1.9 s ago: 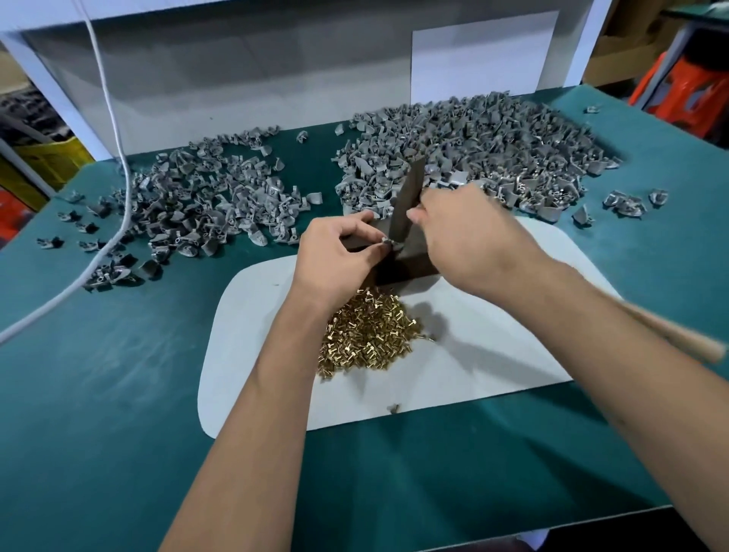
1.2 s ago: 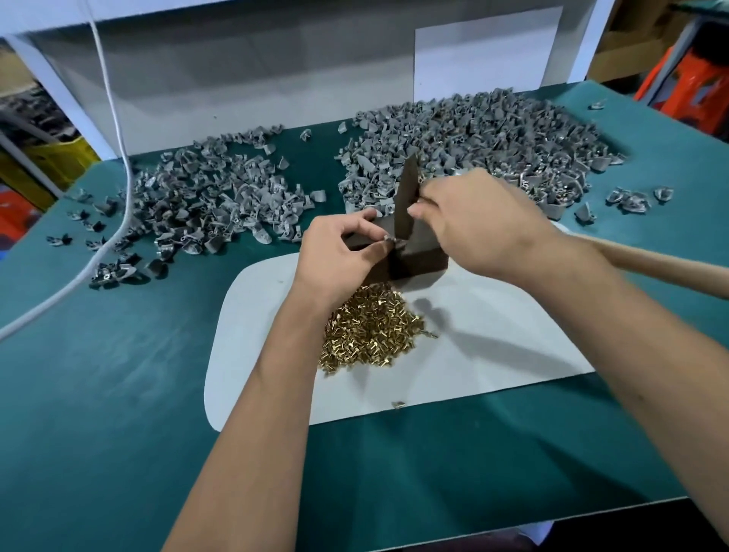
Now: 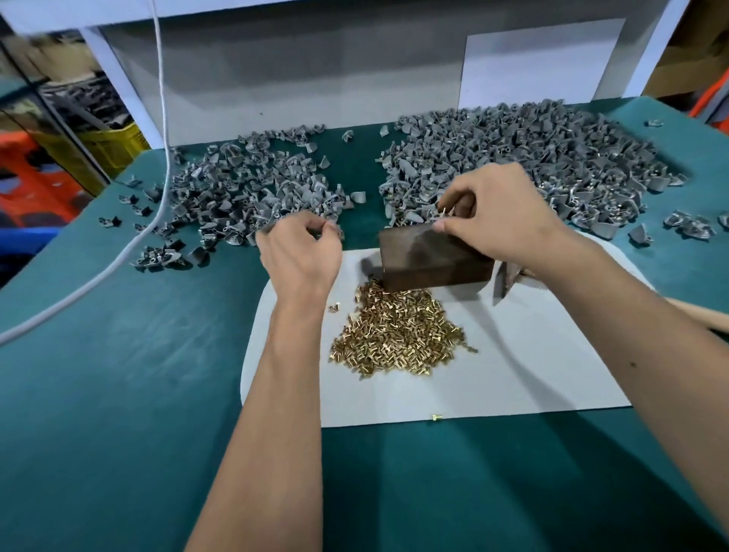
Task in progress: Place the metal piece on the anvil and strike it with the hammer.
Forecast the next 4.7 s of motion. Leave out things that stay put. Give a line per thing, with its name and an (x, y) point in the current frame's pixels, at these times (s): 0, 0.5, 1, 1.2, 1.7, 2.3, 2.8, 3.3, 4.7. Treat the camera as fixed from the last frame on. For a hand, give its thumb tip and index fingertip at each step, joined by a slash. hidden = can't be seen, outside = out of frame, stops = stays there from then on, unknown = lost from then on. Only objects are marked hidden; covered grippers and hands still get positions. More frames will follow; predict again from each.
small grey metal piece: hidden hidden (325, 244) (328, 227) (412, 217) (430, 222) (432, 225) (428, 225) (437, 217)
small brass rivet: (334, 307) (334, 307) (371, 273) (386, 259) (427, 222) (432, 227) hidden hidden hidden
left hand: (325, 218)/(330, 223) (299, 243)/(304, 235) (305, 249)/(322, 238) (323, 233)/(322, 220) (400, 223)/(403, 203) (416, 224)/(424, 207) (425, 244)/(426, 218) (418, 246)/(420, 217) (433, 240)/(424, 213)
right hand: (433, 225)/(437, 208) (324, 296)/(322, 288) (351, 304)/(347, 307) (340, 293)/(340, 296) (437, 223)/(425, 212) (437, 226)/(450, 203) (441, 230)/(453, 216) (449, 238)/(446, 236) (452, 214)/(452, 212)

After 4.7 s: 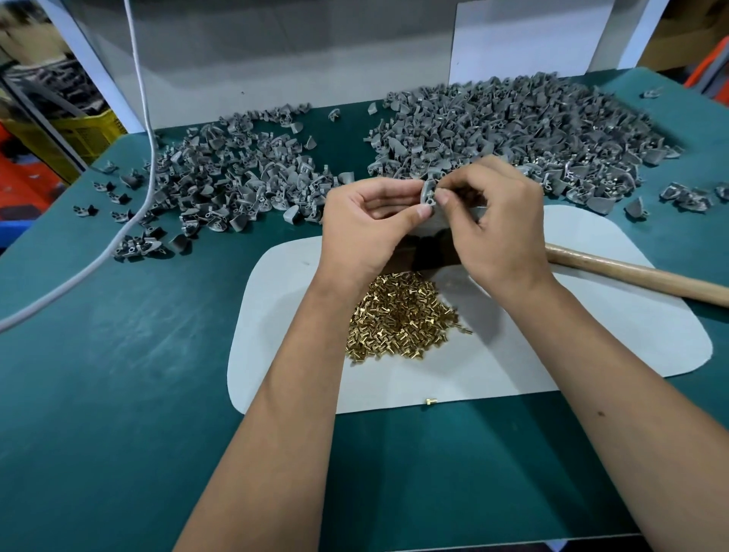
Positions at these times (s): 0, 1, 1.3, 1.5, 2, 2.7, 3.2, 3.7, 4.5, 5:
hammer with wooden handle: (604, 266) (604, 266) (604, 266) (604, 266) (546, 220) (475, 178) (500, 115) (687, 220) (687, 282) (522, 235)
small grey metal piece: (428, 195) (424, 201) (429, 205) (443, 224) (440, 226) (439, 228) (441, 224) (439, 226) stops
left hand: (425, 219)/(415, 191) (425, 229)/(418, 204) (434, 225)/(426, 197) (434, 220)/(435, 211) (429, 229)/(430, 222) (427, 230)/(429, 224) (427, 229)/(427, 226) (427, 227)/(426, 223) (428, 228)/(427, 223) (428, 231)/(431, 228)
right hand: (445, 190)/(445, 189) (441, 203)/(437, 202) (446, 201)/(438, 198) (482, 195)/(480, 197) (539, 226)/(552, 244) (475, 190)/(501, 214) (481, 144)/(488, 166) (469, 168)/(483, 185) (463, 174)/(479, 190) (534, 245)/(543, 244)

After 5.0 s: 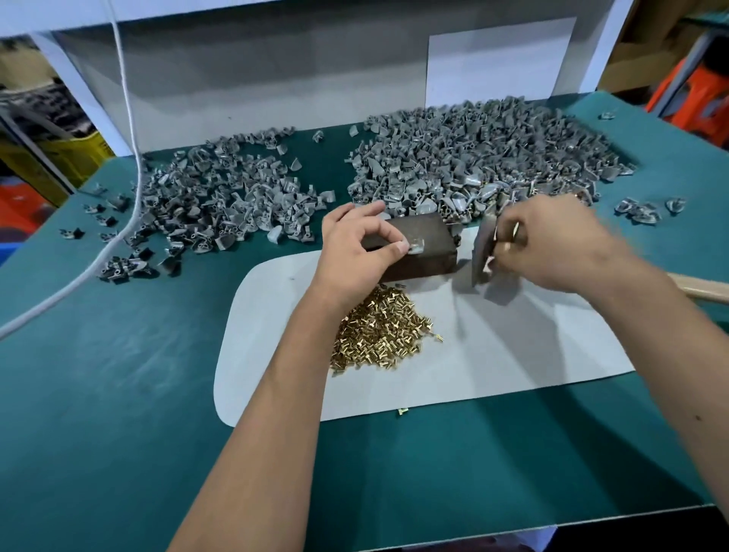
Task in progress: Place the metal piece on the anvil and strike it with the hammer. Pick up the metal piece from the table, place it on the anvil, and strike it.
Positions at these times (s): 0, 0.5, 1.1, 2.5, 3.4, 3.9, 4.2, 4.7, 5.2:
hammer with wooden handle: (486, 248) (565, 278) stops
small grey metal piece: hidden hidden hidden (373, 214) (399, 221) (402, 227) (401, 229) (397, 223) (410, 213)
left hand: (403, 247)/(405, 244) (397, 244)/(401, 240) (283, 234)/(285, 225) (367, 214)/(356, 213) (393, 235)/(394, 211) (398, 243)/(398, 222) (395, 246)/(395, 225) (388, 235)/(392, 217) (404, 233)/(400, 210)
right hand: (500, 257)/(507, 256) (405, 252)/(402, 233) (385, 191)/(427, 203) (398, 237)/(387, 225) (410, 223)/(421, 210) (416, 232)/(418, 222) (413, 234)/(413, 222) (411, 227)/(408, 213) (427, 208)/(423, 207)

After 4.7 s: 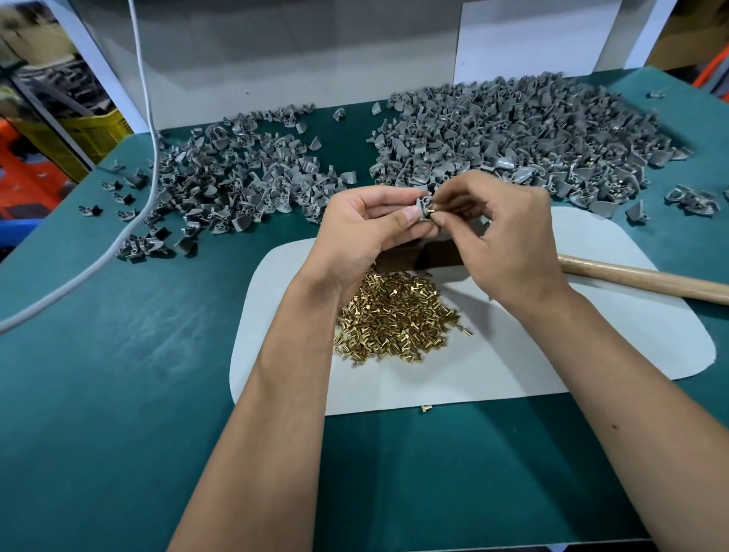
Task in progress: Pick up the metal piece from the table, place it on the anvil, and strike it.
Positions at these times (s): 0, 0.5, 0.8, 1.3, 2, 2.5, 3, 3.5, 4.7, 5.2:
hammer with wooden handle: (615, 273) (615, 273) (615, 273) (615, 273) (615, 273) (525, 214) (476, 149) (457, 181) (699, 270) (715, 246)
small grey metal piece: (425, 207) (440, 197) (437, 197) (441, 202) (422, 199) (439, 224) stops
left hand: (415, 220)/(420, 201) (433, 218)/(428, 194) (434, 219)/(433, 197) (435, 223)/(437, 206) (422, 207)/(421, 175) (427, 220)/(429, 215) (425, 226)/(429, 222) (422, 226)/(427, 219) stops
right hand: (441, 212)/(439, 196) (459, 192)/(455, 190) (456, 194)/(452, 190) (458, 196)/(456, 196) (489, 198)/(486, 198) (530, 221)/(541, 236) (490, 150)/(488, 178) (464, 184)/(476, 202) (459, 173)/(470, 188) (461, 180)/(476, 198)

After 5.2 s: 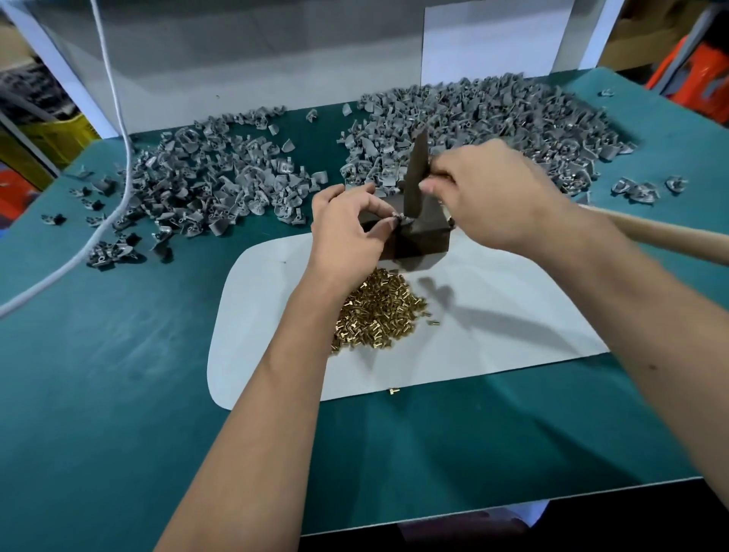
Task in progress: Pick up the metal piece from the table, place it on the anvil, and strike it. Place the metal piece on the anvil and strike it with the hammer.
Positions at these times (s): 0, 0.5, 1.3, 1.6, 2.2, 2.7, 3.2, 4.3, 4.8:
hammer with wooden handle: (621, 224) (662, 264) (569, 255) stops
small grey metal piece: hidden hidden hidden hidden (294, 229) (295, 229) (308, 210) (392, 191) (396, 196)
small brass rivet: hidden hidden hidden (296, 339) hidden hidden hidden (394, 201) hidden
left hand: (387, 222)/(395, 216) (391, 223)/(398, 221) (308, 205)/(305, 198) (296, 228)/(299, 212) (293, 233)/(286, 219) (298, 240)/(296, 219) (308, 211)/(308, 206) (386, 206)/(389, 189) (394, 215)/(390, 192)
right hand: (423, 176)/(437, 193) (492, 241)/(500, 242) (387, 190)/(419, 194) (403, 167)/(435, 155) (280, 345)/(282, 325) (301, 275)/(303, 279) (387, 213)/(380, 207) (402, 196)/(407, 176) (410, 201)/(408, 184)

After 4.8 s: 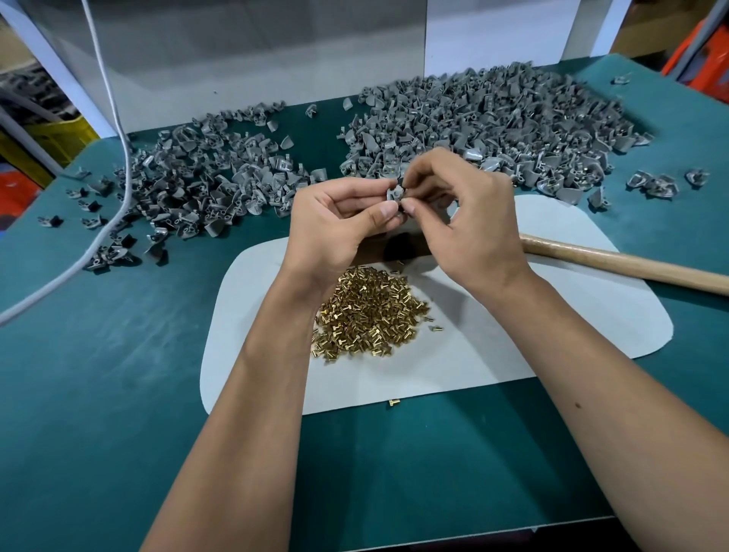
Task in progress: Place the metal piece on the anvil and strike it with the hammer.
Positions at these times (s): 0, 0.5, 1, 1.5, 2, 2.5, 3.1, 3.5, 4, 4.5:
hammer with wooden handle: (587, 257) (587, 257) (587, 257) (587, 257) (587, 257) (587, 257) (587, 257) (587, 257) (495, 237) (475, 153)
small grey metal piece: (395, 195) (391, 196) (389, 194) (392, 200) (386, 194) (399, 185) (406, 195) (405, 200) (400, 210) (400, 215)
left hand: (393, 215)/(389, 190) (386, 214)/(390, 189) (394, 215)/(386, 198) (394, 227)/(386, 203) (385, 217)/(378, 196) (395, 213)/(385, 189) (404, 219)/(401, 199) (405, 221)/(400, 203) (392, 214)/(394, 206) (390, 220)/(387, 205)
right hand: (409, 199)/(408, 182) (403, 200)/(406, 172) (405, 203)/(401, 186) (408, 207)/(404, 180) (404, 201)/(409, 178) (416, 183)/(414, 186) (423, 191)/(419, 189) (421, 193)/(416, 193) (495, 246)/(508, 237) (481, 167)/(496, 196)

